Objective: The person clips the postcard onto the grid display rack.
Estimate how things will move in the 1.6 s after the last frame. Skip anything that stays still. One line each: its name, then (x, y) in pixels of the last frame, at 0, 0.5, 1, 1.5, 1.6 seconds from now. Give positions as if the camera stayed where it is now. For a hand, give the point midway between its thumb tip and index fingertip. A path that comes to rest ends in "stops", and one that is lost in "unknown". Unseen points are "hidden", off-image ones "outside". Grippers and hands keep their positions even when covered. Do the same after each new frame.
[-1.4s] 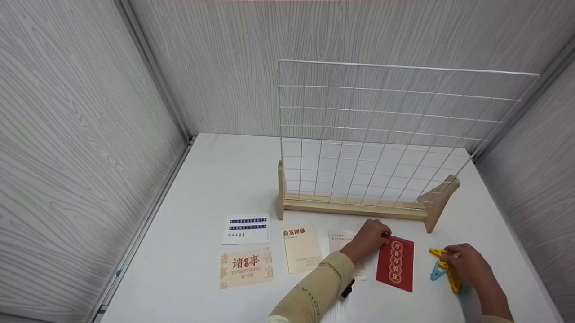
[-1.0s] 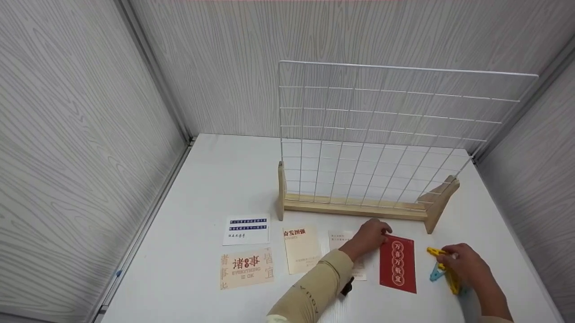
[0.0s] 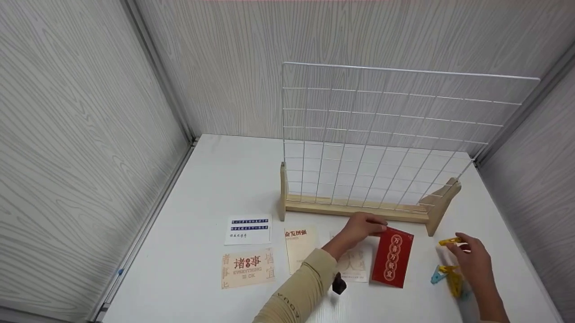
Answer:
red postcard: (393, 257) (387, 248) (373, 237) (351, 217) (344, 211)
yellow clothespin: (449, 241) (441, 233) (420, 220) (394, 203) (388, 198)
left hand: (383, 221) (373, 214) (360, 203) (334, 186) (328, 182)
right hand: (447, 232) (439, 218) (417, 207) (391, 193) (385, 192)

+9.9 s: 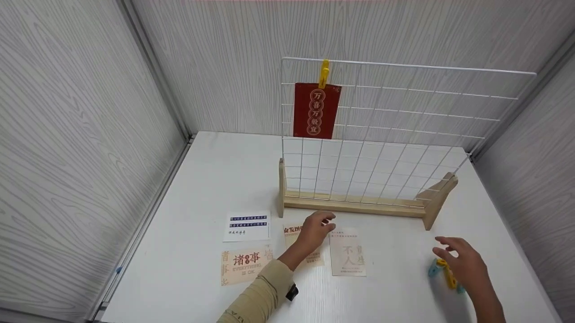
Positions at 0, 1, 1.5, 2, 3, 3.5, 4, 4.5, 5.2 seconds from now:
pale postcard with large tan characters: (347, 252) (347, 252) (348, 250) (351, 244) (353, 237) (357, 229) (362, 217) (368, 201) (377, 171)
light blue clothespin: (434, 269) (434, 269) (430, 264) (427, 255) (424, 244) (417, 231) (409, 217) (404, 199) (404, 160)
left hand: (332, 216) (331, 227) (333, 220) (337, 211) (338, 205) (341, 198) (347, 185) (353, 170) (361, 140)
right hand: (429, 238) (434, 265) (431, 262) (423, 253) (425, 227) (416, 220) (407, 207) (403, 189) (406, 150)

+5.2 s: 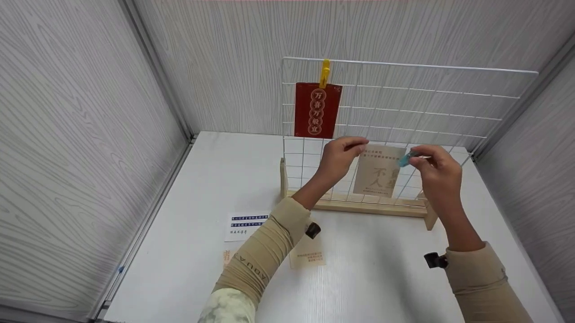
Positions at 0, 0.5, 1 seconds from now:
pale postcard with large tan characters: (378, 170) (383, 148) (383, 132)
light blue clothespin: (405, 160) (407, 140) (408, 119)
left hand: (362, 140) (367, 117) (366, 100)
right hand: (407, 149) (410, 129) (411, 108)

